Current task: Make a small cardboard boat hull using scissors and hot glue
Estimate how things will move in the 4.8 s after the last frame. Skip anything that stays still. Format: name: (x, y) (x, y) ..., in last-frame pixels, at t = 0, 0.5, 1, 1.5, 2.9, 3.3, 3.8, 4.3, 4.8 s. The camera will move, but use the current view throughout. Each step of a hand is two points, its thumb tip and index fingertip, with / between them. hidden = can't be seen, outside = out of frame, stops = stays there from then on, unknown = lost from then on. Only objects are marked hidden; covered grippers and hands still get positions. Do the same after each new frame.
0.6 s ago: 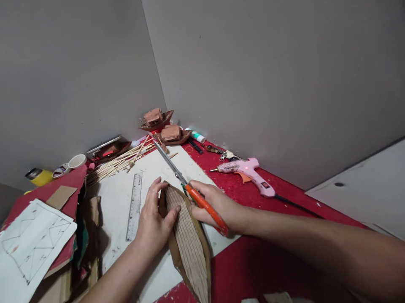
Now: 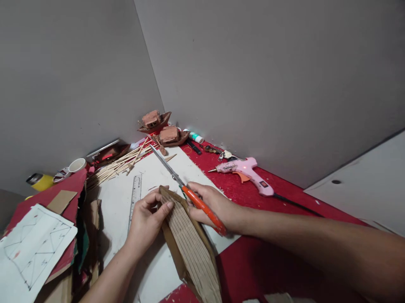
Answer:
cardboard boat hull with ribbed deck: (189, 242) (157, 234) (153, 233) (151, 238) (148, 242) (147, 244) (147, 243) (148, 245) (153, 246)
scissors with green and orange handles: (182, 186) (185, 197) (185, 196) (182, 199) (181, 198) (181, 200) (181, 198) (182, 201) (182, 197)
left hand: (173, 202)/(170, 208) (138, 186)/(138, 191) (133, 187)/(134, 191) (135, 187)/(134, 186) (139, 191)/(140, 190) (139, 190)/(140, 184) (138, 189)/(139, 182) (138, 189)/(141, 179) (140, 188)/(146, 182)
right hand: (189, 211)/(192, 205) (189, 221)/(196, 211) (188, 217)/(198, 208) (184, 222)/(196, 209) (187, 211)/(197, 207) stops

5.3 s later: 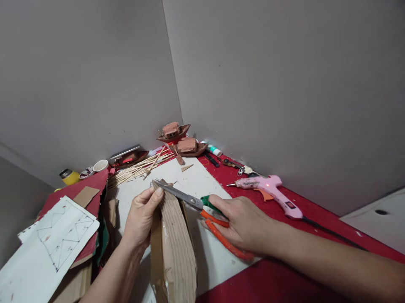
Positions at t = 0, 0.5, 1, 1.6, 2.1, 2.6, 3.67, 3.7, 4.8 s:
cardboard boat hull with ribbed deck: (174, 247) (170, 246) (193, 248) (211, 258) (210, 256) (194, 240) (193, 240) stops
scissors with green and orange handles: (201, 205) (201, 190) (202, 193) stops
left hand: (165, 189)/(169, 185) (171, 191)/(169, 193) (182, 206)/(180, 199) (194, 210)/(189, 194) (192, 210)/(192, 209) (185, 206)/(184, 206) (185, 206)/(184, 206) (185, 206)/(183, 206) (181, 203)/(181, 195)
right hand: (204, 218)/(213, 215) (205, 201)/(215, 207) (210, 201)/(213, 197) (205, 218)/(190, 196) (204, 220)/(191, 203) (222, 255)/(213, 272) (213, 276)/(210, 283) (212, 276)/(210, 284) (216, 247)/(204, 247)

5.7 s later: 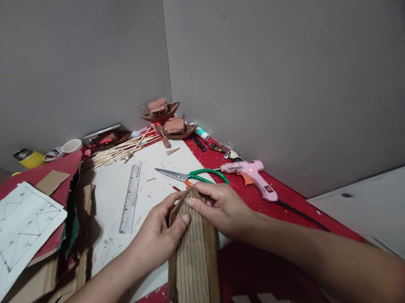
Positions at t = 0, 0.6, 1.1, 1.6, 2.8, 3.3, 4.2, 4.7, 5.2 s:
cardboard boat hull with ribbed deck: (193, 251) (195, 250) (195, 247) (197, 253) (193, 251) (194, 193) (175, 186) (186, 211) (202, 240)
left hand: (193, 213)/(195, 193) (195, 215)/(201, 213) (197, 218)/(200, 210) (197, 221)/(201, 214) (195, 216)/(202, 212) (181, 205)/(183, 199) unknown
right hand: (189, 198)/(202, 208) (194, 211)/(197, 213) (193, 200)/(192, 198) (195, 193)/(194, 197) (186, 197)/(196, 214) (207, 166)/(207, 180) (194, 171)/(186, 172) (197, 180)/(192, 159) (185, 209)/(187, 211)

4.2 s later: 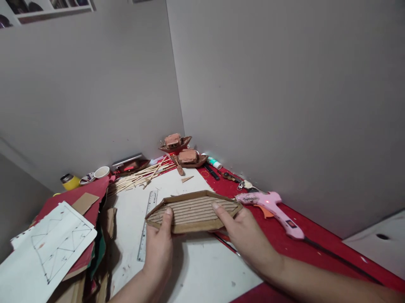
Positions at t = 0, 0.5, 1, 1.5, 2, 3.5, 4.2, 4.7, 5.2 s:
cardboard boat hull with ribbed deck: (193, 212) (204, 240) (222, 273) (222, 267) (215, 265) (183, 238) (206, 270) (212, 271) (216, 272)
scissors with green and orange handles: (203, 205) (203, 205) (203, 205) (203, 205) (203, 205) (199, 209) (197, 212) (197, 209) (198, 208)
right hand: (209, 199)/(202, 200) (212, 207)/(207, 187) (203, 236)/(205, 239) (204, 231)/(206, 232) (202, 227)/(202, 226) (199, 228)/(210, 226) (199, 236)/(202, 226) (200, 234)/(201, 224) (199, 234)/(203, 223)

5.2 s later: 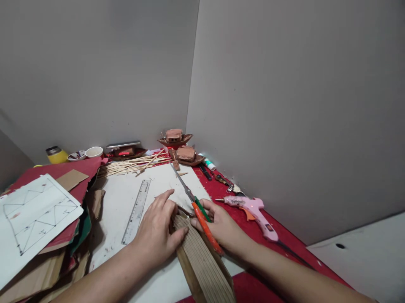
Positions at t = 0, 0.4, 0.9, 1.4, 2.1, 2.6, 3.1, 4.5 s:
cardboard boat hull with ribbed deck: (200, 259) (202, 259) (206, 257) (187, 245) (187, 243) (187, 244) (185, 246) (193, 253)
scissors with green and orange handles: (193, 199) (192, 196) (193, 194) (193, 201) (194, 211) (196, 214) stops
left hand: (181, 227)/(178, 219) (180, 229)/(183, 218) (179, 223)/(178, 225) (164, 194)/(161, 200) (158, 188)/(158, 190) (155, 189)/(156, 190) (154, 189)/(155, 190) (169, 202)/(169, 204)
right hand: (189, 224)/(193, 214) (190, 218)/(194, 212) (189, 216)/(196, 213) unknown

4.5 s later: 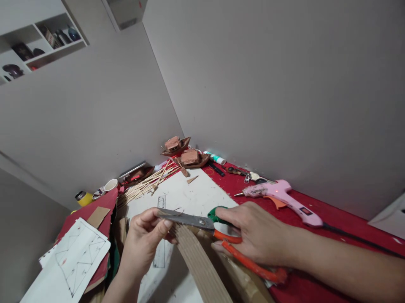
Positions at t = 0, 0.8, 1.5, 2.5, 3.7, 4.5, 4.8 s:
cardboard boat hull with ribbed deck: (208, 268) (224, 268) (229, 271) (229, 271) (194, 232) (196, 212) (207, 252)
scissors with green and orange handles: (209, 224) (213, 201) stops
left hand: (173, 220)/(175, 221) (183, 212)/(181, 219) (190, 220)/(188, 225) (195, 217)/(193, 212) (173, 212)/(174, 211) (180, 218)/(169, 195) (176, 226)/(167, 198)
right hand: (212, 243)/(229, 235) (220, 207)/(232, 205) (221, 236)/(226, 232) (221, 238)/(220, 238) unknown

